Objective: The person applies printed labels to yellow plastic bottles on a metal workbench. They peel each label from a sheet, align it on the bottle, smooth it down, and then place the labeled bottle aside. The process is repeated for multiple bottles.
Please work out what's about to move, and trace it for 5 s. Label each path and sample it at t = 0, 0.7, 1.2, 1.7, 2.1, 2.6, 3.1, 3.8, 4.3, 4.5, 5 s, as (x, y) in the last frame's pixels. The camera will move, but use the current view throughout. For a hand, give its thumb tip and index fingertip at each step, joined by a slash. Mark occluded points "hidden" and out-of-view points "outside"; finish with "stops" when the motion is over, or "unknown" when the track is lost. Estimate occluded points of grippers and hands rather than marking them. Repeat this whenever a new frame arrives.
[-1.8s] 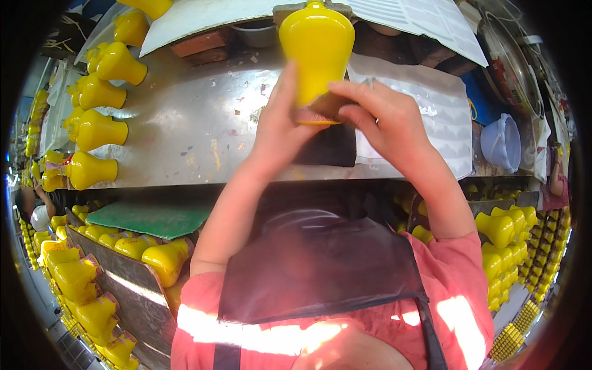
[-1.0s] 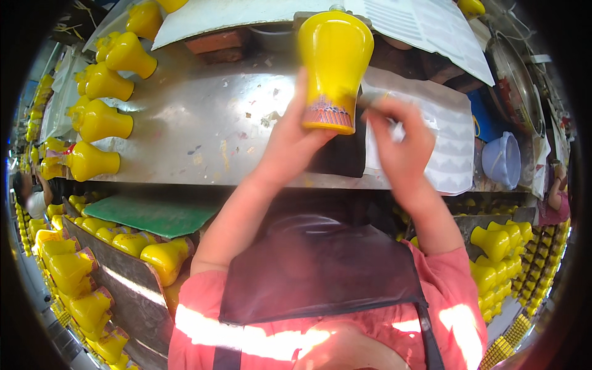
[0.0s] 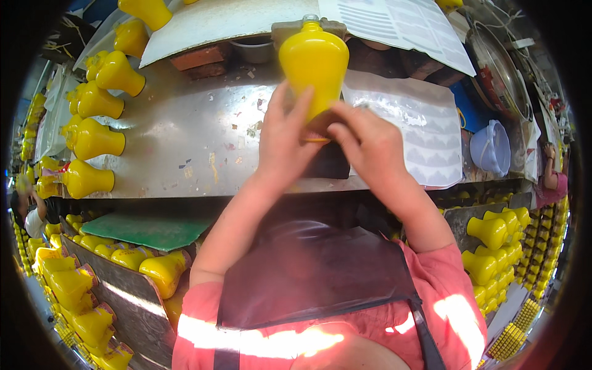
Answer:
yellow bottle with patterned base band: (314, 76) (314, 75) (311, 76) (303, 82) (302, 80) (307, 79) (313, 78) stops
brown flat scraper: (325, 124) (345, 127) (346, 113) (340, 98) (345, 172) (342, 171) (351, 168) (355, 170) (359, 155) (349, 119) (348, 119)
left hand: (316, 134)/(307, 86) (318, 67)/(300, 53) (297, 69)/(292, 56) (281, 75)/(277, 60) (302, 120)/(283, 93) (319, 130)/(297, 90) (325, 128)/(303, 87) (320, 125)/(299, 87) (322, 141)/(299, 91) (323, 140)/(299, 92) (314, 140)/(295, 92)
right hand: (335, 127)/(332, 105) (351, 126)/(354, 107) (350, 117)/(348, 96) (347, 88)/(338, 79) (331, 131)/(317, 113) (322, 131)/(324, 99) (326, 125)/(326, 100) (326, 127)/(326, 104) (345, 110)/(338, 104) (350, 120)/(350, 103) (356, 139)/(356, 120)

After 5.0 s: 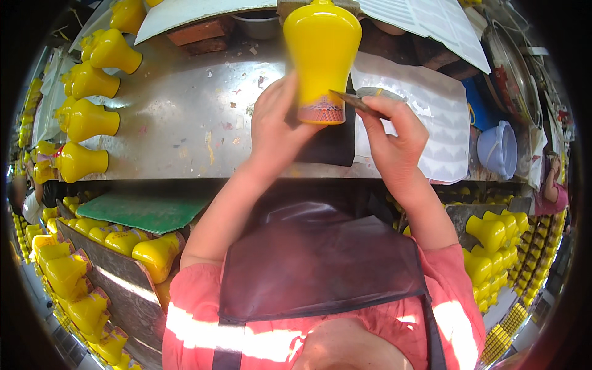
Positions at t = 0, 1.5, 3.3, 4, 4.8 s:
brown flat scraper: (356, 103) (350, 107) (429, 66) (432, 67) (431, 71)
translucent white cover sheet: (429, 21) (429, 21) outside stops
left hand: (318, 122)/(299, 70) (317, 53)/(315, 40) (311, 79)/(288, 42) stops
right hand: (363, 125)/(365, 104) (351, 112)/(359, 90) (410, 34)/(410, 28) (413, 36)/(415, 35) (420, 39)/(418, 39)

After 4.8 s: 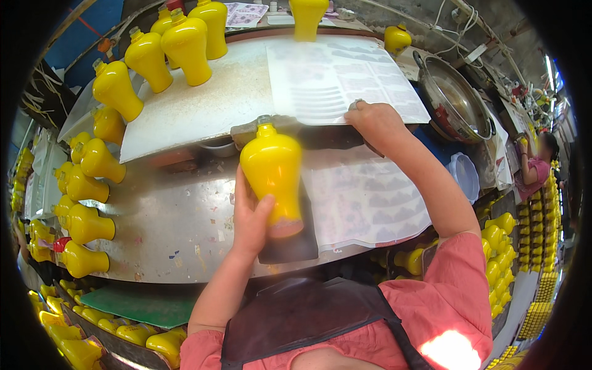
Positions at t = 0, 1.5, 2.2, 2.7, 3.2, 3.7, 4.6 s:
brown flat scraper: (374, 147) (399, 103) (513, 137) (473, 192) (394, 260) (352, 275) hidden
translucent white cover sheet: (340, 81) (371, 61) (478, 83) (503, 139) hidden hidden hidden
left hand: (271, 197)/(248, 160) (267, 196)/(246, 161) (262, 193)/(241, 161) (255, 185)/(224, 151) outside outside (310, 249)/(312, 244)
right hand: (358, 121)/(356, 121) (401, 75)/(398, 73) (518, 113)/(517, 102) (512, 146)/(507, 142) (377, 229)/(371, 223) (336, 252)/(340, 237) (319, 243)/(319, 238)

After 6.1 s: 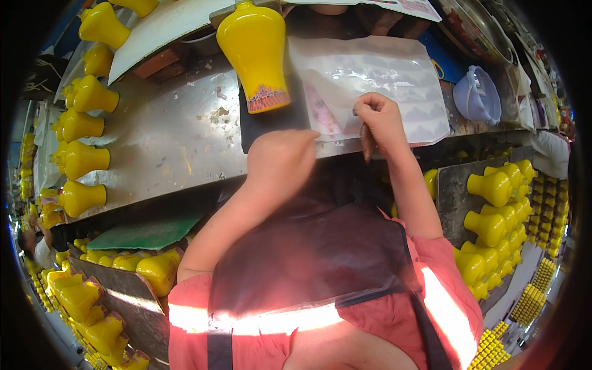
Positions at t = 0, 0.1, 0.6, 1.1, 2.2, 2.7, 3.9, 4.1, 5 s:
brown flat scraper: (367, 142) (376, 138) (457, 146) (394, 112) (468, 101) (543, 138) (465, 70) (449, 61) hidden
translucent white cover sheet: (374, 88) (378, 87) (419, 86) (411, 80) (444, 88) (505, 85) hidden hidden hidden
clear decal label with calligraphy: (417, 6) (417, 6) (417, 6) (417, 6) (417, 6) (417, 6) (417, 6) (419, 8) (250, 19)
left hand: (310, 142)/(313, 137) (312, 143)/(316, 136) (311, 148)/(310, 148) (306, 139)/(309, 138) (275, 126)/(275, 123) (243, 79)/(214, 48) (254, 73)/(228, 54) (251, 59)/(225, 42) (244, 25)/(222, 18)
right hand: (356, 107)/(356, 112) (365, 104)/(365, 109) (463, 120)/(461, 123) (387, 80)/(399, 83) (467, 67)/(466, 61) (547, 100)/(542, 89) (443, 27)/(438, 16) (443, 31)/(442, 25) (283, 78)/(288, 59)

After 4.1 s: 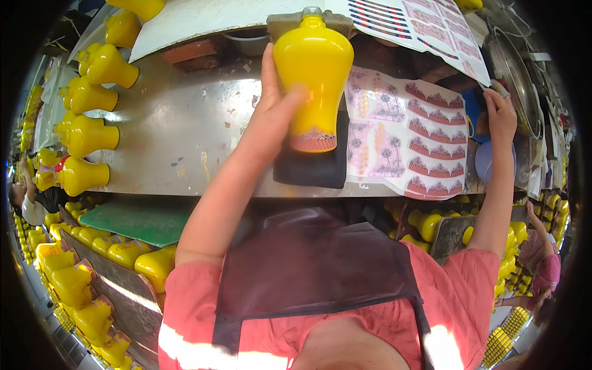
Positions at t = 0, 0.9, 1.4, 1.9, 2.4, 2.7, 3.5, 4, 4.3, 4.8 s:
brown flat scraper: (483, 123) hidden hidden hidden hidden (406, 120) (432, 117) (448, 116) (457, 116) (367, 95)
clear decal label with calligraphy: (475, 68) (325, 48) (323, 64) (321, 65) (322, 70) (339, 67) (378, 68) (404, 71) (420, 74) (320, 70)
left hand: (305, 84)/(275, 49) (310, 46)/(279, 21) (308, 41)/(300, 28) (326, 44)/(316, 33) (318, 46)/(317, 31) (322, 54)/(323, 28) (305, 110)/(280, 72) (305, 94)/(286, 53) (311, 90)/(291, 49) (323, 103)/(276, 50)
right hand: (487, 93)/(487, 85) (336, 119)/(350, 104) (330, 112)/(333, 116) (352, 117)/(333, 87) (341, 116)/(342, 82) (361, 54)/(356, 45) (516, 95)/(517, 101) unknown

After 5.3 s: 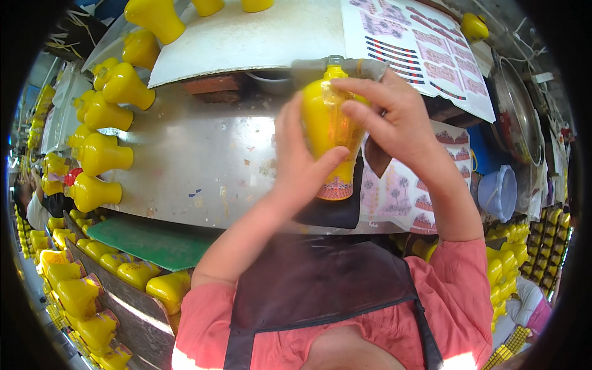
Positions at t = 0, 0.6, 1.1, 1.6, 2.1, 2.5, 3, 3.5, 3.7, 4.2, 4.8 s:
brown flat scraper: (376, 154) (379, 165) (376, 187) (366, 195) (364, 196) (362, 196) (362, 198) (375, 182) (368, 167) (369, 159) (372, 162)
clear decal label with calligraphy: (339, 120) (340, 125) (342, 124) (341, 125) (341, 126) (339, 124) (338, 124) (338, 130) (339, 133) (341, 130) (342, 126)
left hand: (343, 153)/(294, 98) (340, 138)/(313, 83) (317, 135)/(295, 88) (318, 145)/(294, 99) (328, 156)/(297, 99) (332, 153)/(298, 100) (331, 153)/(297, 100) (334, 156)/(294, 101) (340, 157)/(292, 99) (346, 157)/(295, 100) (346, 158)/(297, 102)
right hand: (354, 104)/(343, 83) (357, 111)/(342, 81) (358, 136)/(370, 91) (350, 146)/(371, 101) (348, 151)/(370, 102) (346, 152)/(370, 104) (347, 154)/(369, 104) (360, 135)/(374, 93) (346, 117)/(362, 81) (344, 104)/(355, 81) (349, 119)/(337, 91)

